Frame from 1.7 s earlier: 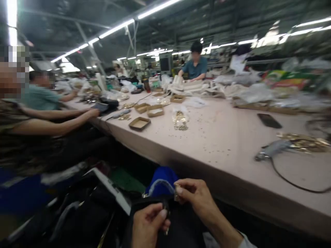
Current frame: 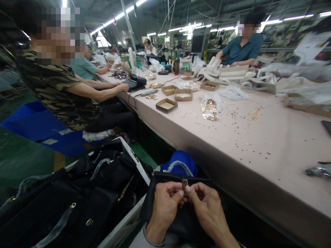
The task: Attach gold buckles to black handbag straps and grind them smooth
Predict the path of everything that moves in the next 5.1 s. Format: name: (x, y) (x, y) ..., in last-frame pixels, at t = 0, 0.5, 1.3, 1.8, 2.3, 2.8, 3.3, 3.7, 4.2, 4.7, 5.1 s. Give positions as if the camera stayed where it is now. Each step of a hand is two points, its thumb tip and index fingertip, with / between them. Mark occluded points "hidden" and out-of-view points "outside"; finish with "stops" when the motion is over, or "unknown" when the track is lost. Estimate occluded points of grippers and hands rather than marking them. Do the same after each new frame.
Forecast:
black handbag: (180, 212) (180, 210) (182, 211) (183, 211) (185, 212) (185, 212) (182, 216) (184, 218) (188, 218) (185, 218) (184, 218)
gold rectangular buckle: (185, 186) (185, 186) (186, 190) (187, 197) (189, 199) (191, 204) (190, 207) (187, 203) (188, 178) stops
left hand: (187, 191)/(189, 189) (187, 190)/(187, 187) (190, 192)/(189, 195) (190, 187)/(187, 198) (192, 191)/(189, 198) (195, 198)/(191, 205) (194, 199)/(189, 201) (191, 194)/(185, 196) (190, 181)/(193, 181) (189, 178)/(191, 183) (186, 176)/(188, 183)
right hand: (186, 185)/(190, 199) (188, 185)/(187, 196) (186, 184)/(187, 196) (187, 197)/(189, 212) (188, 200)/(190, 216) (190, 209)/(192, 222) (190, 211)/(193, 224) (198, 210)/(186, 204) (191, 178)/(188, 181) (189, 177)/(187, 181) (189, 177)/(186, 181)

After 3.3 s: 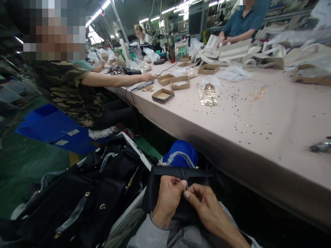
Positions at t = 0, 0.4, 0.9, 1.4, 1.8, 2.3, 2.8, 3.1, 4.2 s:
gold rectangular buckle: (186, 189) (181, 185) (182, 163) (182, 162) (182, 163) (182, 164) (181, 163) stops
left hand: (190, 181)/(185, 183) (186, 176)/(180, 179) (184, 165)/(188, 165) (183, 163)/(186, 167) (181, 160)/(183, 167) (180, 162)/(183, 167) (179, 164)/(183, 169) (179, 164)/(182, 169) (178, 164)/(180, 166)
right hand: (186, 192)/(190, 203) (193, 191)/(180, 186) (185, 162)/(183, 165) (183, 161)/(182, 166) (183, 162)/(181, 165) (183, 163)/(180, 166) (183, 163)/(181, 167) (181, 163)/(181, 168) (179, 164)/(180, 166)

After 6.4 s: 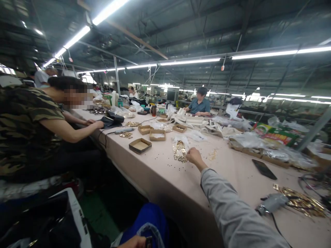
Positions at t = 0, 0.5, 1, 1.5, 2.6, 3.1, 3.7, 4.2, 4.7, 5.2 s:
gold rectangular buckle plate: hidden (184, 159) (192, 182) outside outside (152, 247) outside outside (150, 247) (151, 245)
right hand: (185, 154)/(187, 155) (182, 151)/(185, 151) (195, 177)/(195, 178) outside (150, 242)/(147, 243) (153, 244)/(148, 240) outside outside/(148, 245) outside/(148, 242) outside/(148, 242)

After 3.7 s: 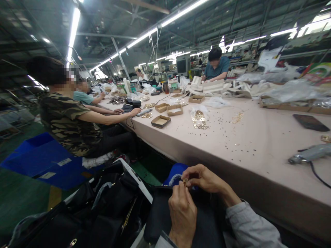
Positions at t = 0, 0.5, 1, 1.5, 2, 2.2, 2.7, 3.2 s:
black handbag: (183, 220) (181, 219) (181, 217) (180, 216) (181, 218) (183, 216) (187, 218) (194, 222)
left hand: (183, 190)/(185, 181) (182, 189)/(185, 183) (181, 188)/(184, 181) (181, 188)/(182, 181) (182, 187)/(184, 181) (183, 186)/(185, 179) (185, 185)/(189, 182) (189, 186)/(188, 182)
right hand: (187, 186)/(183, 183) (186, 184)/(180, 180) (186, 184)/(180, 179) (185, 183)/(180, 179) (188, 183)/(182, 178) (189, 181)/(183, 177) (188, 178)/(184, 177) (190, 179)/(187, 179)

